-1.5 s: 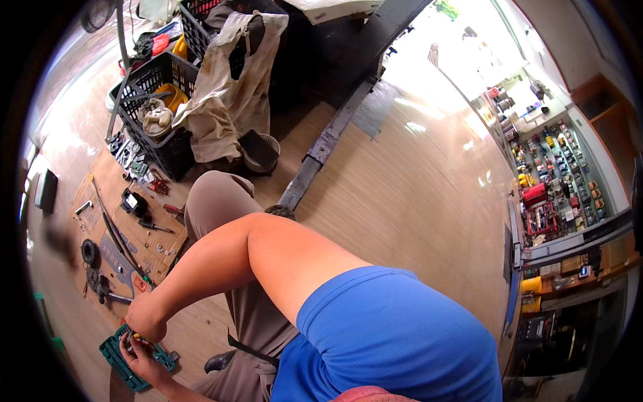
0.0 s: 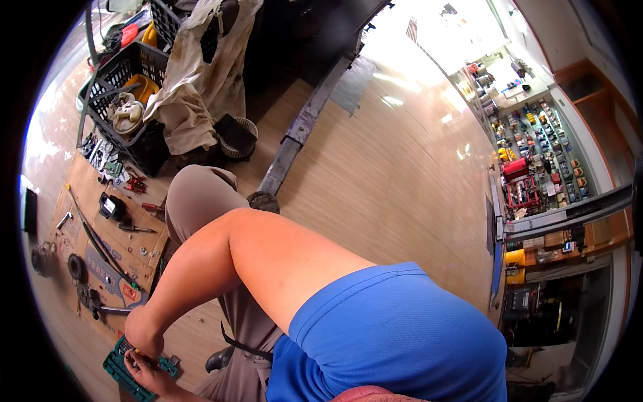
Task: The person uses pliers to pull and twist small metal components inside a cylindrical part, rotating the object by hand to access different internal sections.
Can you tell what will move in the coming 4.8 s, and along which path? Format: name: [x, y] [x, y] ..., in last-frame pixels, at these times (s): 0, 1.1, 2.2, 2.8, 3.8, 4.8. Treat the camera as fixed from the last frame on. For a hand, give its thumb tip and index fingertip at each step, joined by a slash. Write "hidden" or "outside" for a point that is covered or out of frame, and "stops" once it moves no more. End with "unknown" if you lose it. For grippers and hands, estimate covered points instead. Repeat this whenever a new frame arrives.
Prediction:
yellow-handled pliers: [139, 353] [140, 353] [149, 327] [143, 323] [154, 326] [146, 323]
small silver metal cylinder: hidden hidden [143, 348] [140, 359] [133, 365] [135, 366]
left hand: [129, 354]/[129, 348] [133, 350]/[131, 345] [141, 338]/[139, 337] [140, 349]/[131, 350] [129, 371]/[120, 358] [128, 374]/[121, 358]
right hand: [154, 356]/[153, 343] [160, 353]/[154, 338] [158, 334]/[146, 319] [153, 328]/[140, 312] [163, 327]/[149, 312] [156, 327]/[141, 311]

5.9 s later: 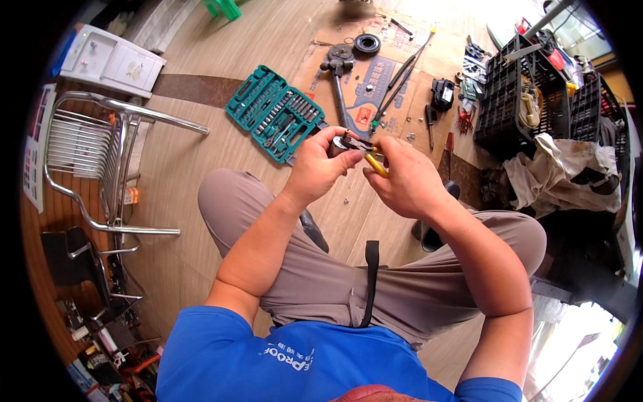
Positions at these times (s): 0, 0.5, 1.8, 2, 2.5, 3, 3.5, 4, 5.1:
small silver metal cylinder: [339, 146] [339, 156] [338, 143] [335, 141] [327, 128] [324, 129] [325, 130] [327, 137] [331, 124]
left hand: [362, 154]/[355, 138] [360, 159]/[351, 153] [358, 151]/[348, 130] [353, 149]/[346, 128] [340, 133]/[330, 118] [314, 115]/[330, 116] [322, 116]/[323, 121] [324, 117]/[329, 124] [319, 121]/[321, 120]

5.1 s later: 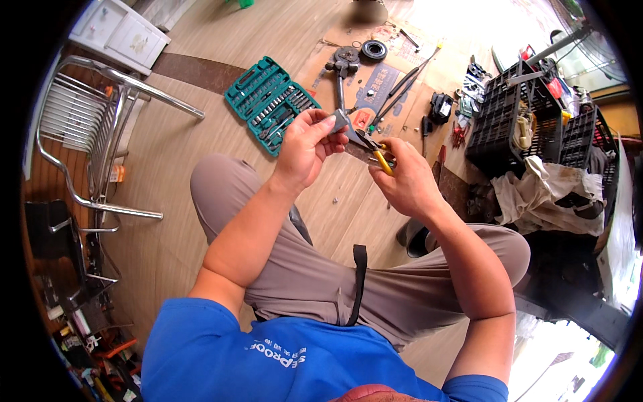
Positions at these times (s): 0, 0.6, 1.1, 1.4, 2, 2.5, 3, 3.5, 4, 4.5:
small silver metal cylinder: [339, 122] [345, 129] [351, 135] [350, 134] [352, 140] [351, 142] [351, 143] [347, 144] [351, 140] [352, 146]
left hand: [327, 118]/[328, 116] [330, 122]/[341, 122] [338, 128]/[349, 125] [353, 140]/[356, 125] [359, 148]/[360, 128] [363, 153]/[358, 130] [364, 155]/[356, 134] [357, 152]/[355, 135] [356, 144]/[363, 133] [368, 158]/[363, 135]
right hand: [376, 168]/[385, 146] [376, 165]/[385, 146] [374, 164]/[384, 145] [376, 165]/[387, 143] [377, 166]/[389, 133] [382, 169]/[387, 146] [377, 166]/[385, 156] [379, 167]/[383, 152] [379, 160]/[388, 131] [383, 166]/[384, 149]

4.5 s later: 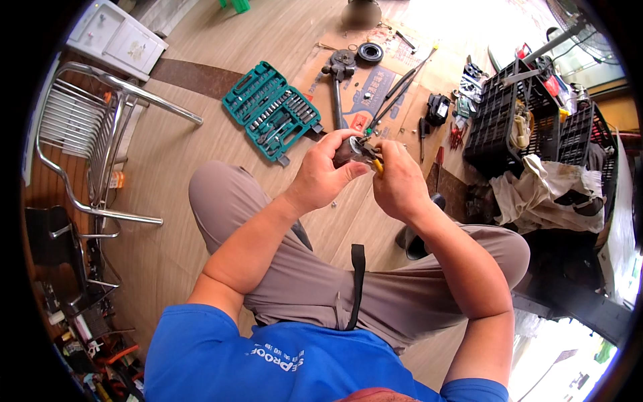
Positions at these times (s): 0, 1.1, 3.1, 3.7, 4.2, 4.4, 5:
yellow-handled pliers: [376, 161] [374, 161] [364, 172] [368, 164] [371, 166] [369, 167] [380, 160]
small silver metal cylinder: [349, 150] [337, 144] [338, 159] [342, 150] [341, 153] [337, 151] [336, 150]
left hand: [365, 161]/[359, 139] [356, 152]/[349, 144] [361, 170]/[353, 154] [361, 159]/[349, 137] [359, 163]/[352, 148] [359, 158]/[350, 141] [360, 160]/[349, 141]
right hand: [380, 170]/[381, 152] [379, 178]/[374, 149] [371, 184]/[372, 169] [368, 182]/[371, 164] [372, 182]/[372, 163] [373, 184]/[370, 156] [381, 178]/[378, 151]

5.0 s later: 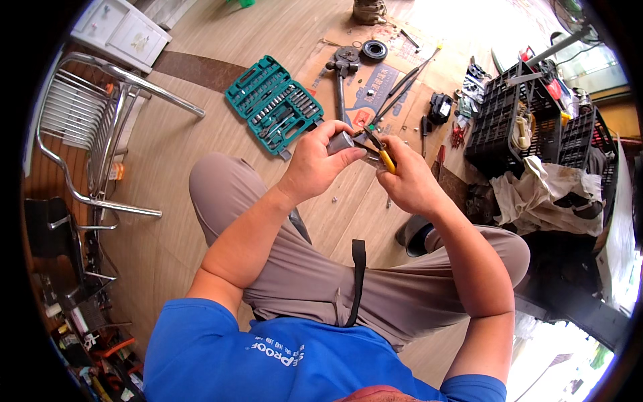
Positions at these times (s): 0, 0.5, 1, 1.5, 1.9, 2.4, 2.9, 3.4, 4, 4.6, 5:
yellow-handled pliers: [383, 154] [379, 155] [371, 156] [370, 162] [372, 167] [372, 171] [373, 165] [371, 168] [370, 169] [368, 164] [373, 171]
small silver metal cylinder: [340, 143] [341, 143] [341, 148] [339, 153] [338, 156] [338, 160] [344, 156] [343, 157] [345, 153] [345, 149] [345, 154]
left hand: [363, 153]/[353, 134] [362, 155]/[350, 138] [362, 156]/[343, 153] [357, 163]/[343, 160] [358, 170]/[347, 160] [356, 174]/[350, 162] [363, 165]/[351, 163] [363, 168]/[355, 163] [371, 162]/[352, 168] [371, 159]/[353, 164] [367, 167]/[353, 165]
right hand: [383, 172]/[381, 145] [381, 171]/[382, 155] [379, 169]/[382, 163] [371, 182]/[369, 180] [369, 194]/[370, 189] [369, 198]/[368, 193] [378, 186]/[369, 162] [378, 188]/[370, 166] [373, 183]/[377, 172] [372, 179]/[376, 168] [375, 188]/[376, 172]

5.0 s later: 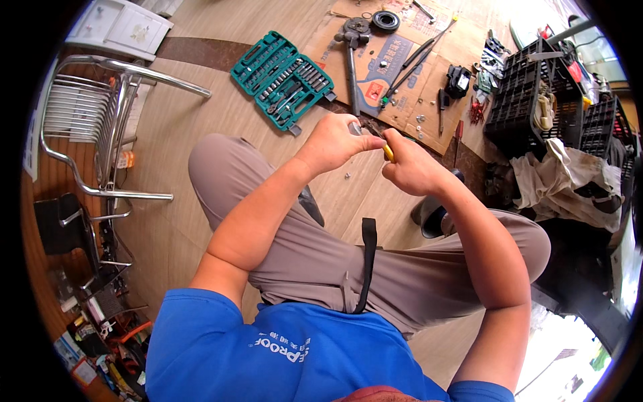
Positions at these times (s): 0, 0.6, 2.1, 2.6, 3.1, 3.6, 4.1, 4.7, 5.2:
yellow-handled pliers: [386, 147] [383, 162] [380, 157] [375, 155] [379, 159] [380, 153] [384, 147] stops
small silver metal cylinder: [355, 129] [355, 144] [358, 142] [355, 138] [357, 144] [356, 140] [357, 134] [357, 126] [354, 131]
left hand: [379, 142]/[364, 140] [370, 163]/[359, 157] [370, 155]/[364, 152] [366, 151]/[359, 149] [368, 156]/[360, 153] [370, 150]/[360, 146] [378, 141]/[371, 142] [370, 137]/[364, 134] [375, 146]/[368, 142]
right hand: [387, 165]/[389, 148] [383, 187]/[386, 173] [384, 175]/[387, 164] [379, 172]/[383, 160] [378, 185]/[381, 175] [380, 170]/[384, 160] [382, 167]/[389, 155] stops

